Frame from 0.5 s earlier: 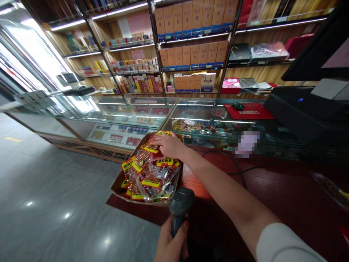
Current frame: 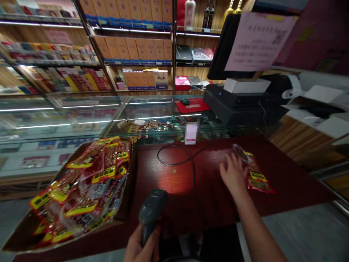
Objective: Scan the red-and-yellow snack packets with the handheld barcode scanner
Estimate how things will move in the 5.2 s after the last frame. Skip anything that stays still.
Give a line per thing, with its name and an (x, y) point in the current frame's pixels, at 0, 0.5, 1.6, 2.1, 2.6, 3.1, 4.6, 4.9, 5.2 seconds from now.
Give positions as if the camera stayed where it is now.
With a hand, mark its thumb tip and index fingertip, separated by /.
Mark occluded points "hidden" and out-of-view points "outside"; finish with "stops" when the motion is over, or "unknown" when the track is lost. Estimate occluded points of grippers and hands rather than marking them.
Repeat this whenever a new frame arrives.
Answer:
black handheld barcode scanner: (147, 216) (167, 208) (170, 216) (176, 224) (177, 223) (150, 219) (170, 209) (167, 211) (168, 214)
red-and-yellow snack packet: (251, 164) (245, 172) (221, 186) (206, 185) (202, 184) (157, 181) (51, 230) stops
small clear snack packet: (240, 153) (240, 153) (240, 153) (240, 153) (240, 153) (240, 153) (217, 170) (212, 175) (208, 172)
right hand: (222, 163)/(224, 155) (237, 179)/(237, 177) (220, 188)/(218, 174) (209, 178)/(202, 175) (205, 176)/(197, 173) (160, 175)/(155, 164) (214, 182)/(207, 172) (225, 175)/(211, 168) (214, 174)/(209, 172)

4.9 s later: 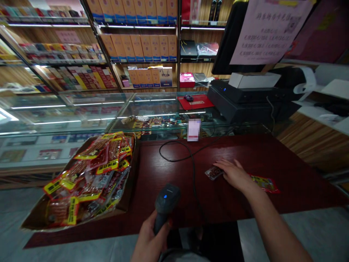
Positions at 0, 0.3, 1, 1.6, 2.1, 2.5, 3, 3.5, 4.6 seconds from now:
black handheld barcode scanner: (166, 203) (167, 206) (176, 208) (148, 221) (141, 216) (171, 201) (172, 201) (176, 204) (182, 211)
small clear snack packet: (214, 172) (210, 169) (202, 178) (114, 187) (70, 189) stops
red-edged snack packet with yellow-green center: (264, 184) (264, 184) (264, 184) hidden hidden hidden (221, 183) (214, 178) (202, 171)
left hand: (175, 217)/(172, 218) (175, 223)/(174, 223) (174, 229)/(177, 229) (156, 231)/(159, 224) (150, 226)/(153, 223) (177, 214)/(176, 216) (181, 213)/(178, 214) (183, 219)/(179, 220) (186, 232)/(185, 229)
right hand: (228, 172)/(214, 164) (216, 171)/(211, 169) (209, 180)/(203, 178) (122, 190)/(111, 185) (119, 187)/(114, 180) unknown

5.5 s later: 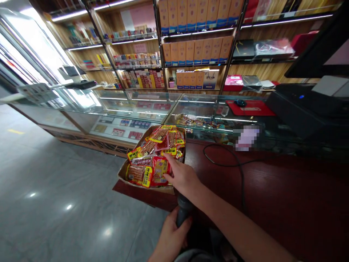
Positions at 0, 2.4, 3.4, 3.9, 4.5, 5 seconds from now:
black handheld barcode scanner: (184, 206) hidden outside (264, 210) (269, 206) (265, 206)
red-and-yellow snack packet: (160, 134) (157, 127) (191, 130) (212, 173) (219, 175) (218, 171)
left hand: (193, 217)/(190, 215) (160, 135)/(151, 126) (192, 146)/(187, 129) (207, 176)/(202, 173) (199, 185)/(213, 176) (213, 177)/(207, 176)

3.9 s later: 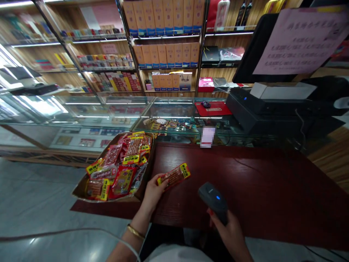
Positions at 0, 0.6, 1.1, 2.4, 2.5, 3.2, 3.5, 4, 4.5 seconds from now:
black handheld barcode scanner: (214, 201) (220, 197) (217, 197) (207, 203) (207, 203) (234, 201) (233, 201) (231, 201) (231, 199)
red-and-yellow snack packet: (174, 176) (182, 176) (180, 172) (179, 165) (179, 165) (217, 165) (230, 167) stops
left hand: (169, 180)/(167, 177) (165, 189)/(177, 178) (176, 179)/(171, 179) (171, 165)/(174, 163) (171, 165)/(173, 163) (215, 164)/(215, 162) (193, 159)/(194, 150) (136, 155)/(134, 153) (134, 156)/(132, 149)
right hand: (209, 209)/(210, 215) (213, 205)/(213, 209) (210, 207)/(209, 207) (203, 212)/(206, 224) (203, 212)/(206, 223) (229, 210)/(222, 205) (226, 208)/(220, 205) stops

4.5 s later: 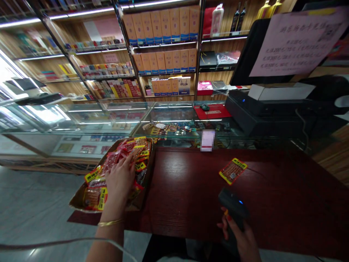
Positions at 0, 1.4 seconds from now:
black handheld barcode scanner: (234, 207) (214, 212)
red-and-yellow snack packet: (134, 151) (177, 185)
left hand: (133, 163)/(132, 155) (176, 195)/(173, 191)
right hand: (228, 216)/(222, 213) (211, 222)/(214, 231)

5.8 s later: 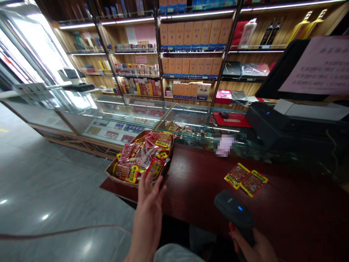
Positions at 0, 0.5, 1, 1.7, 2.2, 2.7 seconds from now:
black handheld barcode scanner: (236, 213) (235, 206) (247, 209) (236, 198) (236, 202) (235, 207)
red-and-yellow snack packet: (164, 140) (164, 140) (171, 135) (183, 148) (196, 160) (201, 176)
left hand: (150, 189)/(141, 171) (99, 97)/(101, 79) (175, 135)/(166, 135) unknown
right hand: (232, 224)/(233, 240) (232, 217)/(230, 228) (242, 215)/(239, 223) (232, 206)/(232, 216) (230, 210)/(229, 218) (232, 215)/(230, 221)

